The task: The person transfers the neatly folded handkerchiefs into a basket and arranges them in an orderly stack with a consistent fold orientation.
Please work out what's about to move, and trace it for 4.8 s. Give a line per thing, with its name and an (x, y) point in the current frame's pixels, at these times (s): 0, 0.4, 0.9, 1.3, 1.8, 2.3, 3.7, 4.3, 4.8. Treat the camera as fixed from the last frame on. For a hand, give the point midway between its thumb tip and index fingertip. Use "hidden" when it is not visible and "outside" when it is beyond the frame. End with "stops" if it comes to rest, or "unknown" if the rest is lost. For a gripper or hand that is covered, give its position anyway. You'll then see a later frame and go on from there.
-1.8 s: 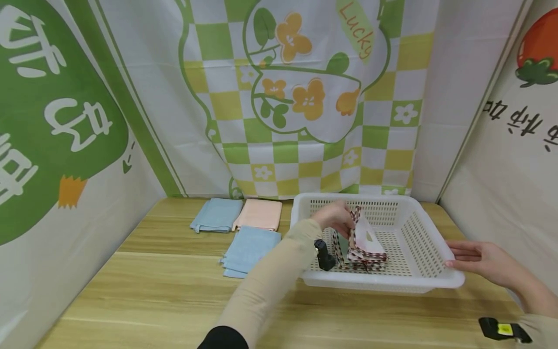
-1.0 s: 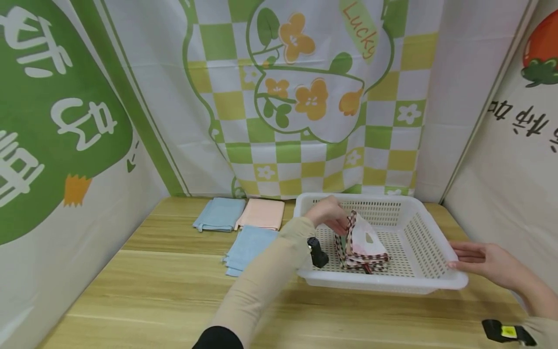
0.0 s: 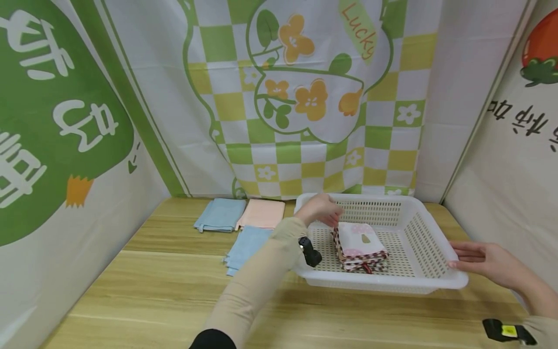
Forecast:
left hand: (334, 212) (332, 206) (325, 202) (319, 203) (312, 203) (302, 206) (272, 218) (262, 222) (252, 226)

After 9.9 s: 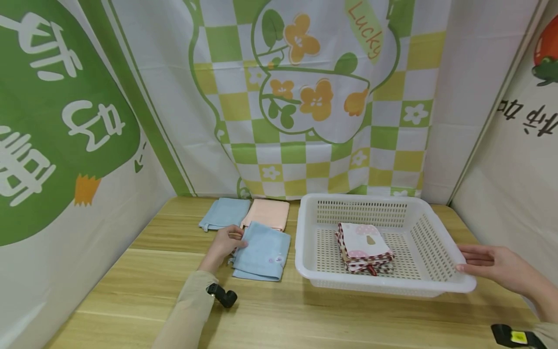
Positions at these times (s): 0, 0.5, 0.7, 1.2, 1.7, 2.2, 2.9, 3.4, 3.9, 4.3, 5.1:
light blue folded handkerchief with small embroidery: (262, 251) (262, 251) (262, 251) (263, 250) (263, 251) (262, 251) (261, 251) (259, 248) (258, 245) (257, 242) (258, 236)
left hand: (239, 238) (240, 234) (241, 234) (241, 234) (241, 235) (240, 234) (240, 233) (240, 231) (240, 227) (239, 227) (238, 220)

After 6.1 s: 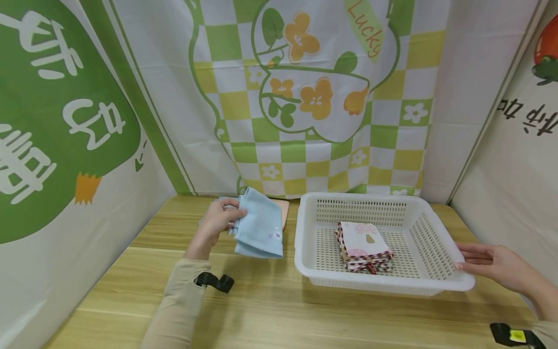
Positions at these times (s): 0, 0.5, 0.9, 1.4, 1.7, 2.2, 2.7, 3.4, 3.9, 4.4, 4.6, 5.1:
light blue folded handkerchief with small embroidery: (260, 224) (262, 218) (264, 213) (270, 207) (273, 204) (283, 203) (295, 201) (308, 203) (318, 204) (327, 206) (329, 206) (335, 207)
left hand: (238, 208) (239, 202) (241, 198) (246, 192) (249, 189) (259, 186) (272, 185) (285, 188) (295, 188) (304, 190) (307, 191) (311, 192)

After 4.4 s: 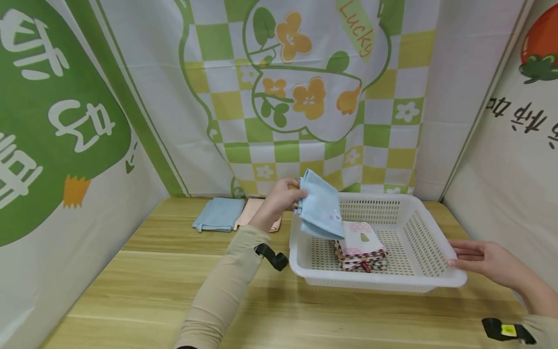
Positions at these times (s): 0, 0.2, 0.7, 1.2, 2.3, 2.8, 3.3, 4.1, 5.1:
light blue folded handkerchief with small embroidery: (321, 206) (324, 206) (329, 207) (334, 207) (348, 212) (355, 215) (361, 217) (368, 224) (366, 232)
left hand: (298, 190) (301, 191) (306, 191) (311, 192) (325, 196) (331, 199) (338, 200) (345, 206) (341, 214)

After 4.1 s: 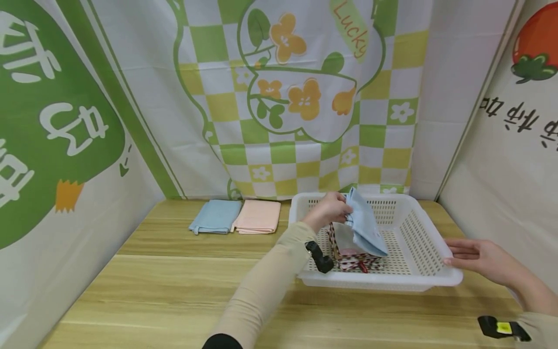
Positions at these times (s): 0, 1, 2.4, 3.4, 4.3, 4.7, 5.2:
light blue folded handkerchief with small embroidery: (364, 224) (363, 232) (359, 235) (359, 237) (356, 237) stops
left hand: (342, 206) (337, 214) (332, 218) (329, 217) (325, 216) (323, 216) (318, 214)

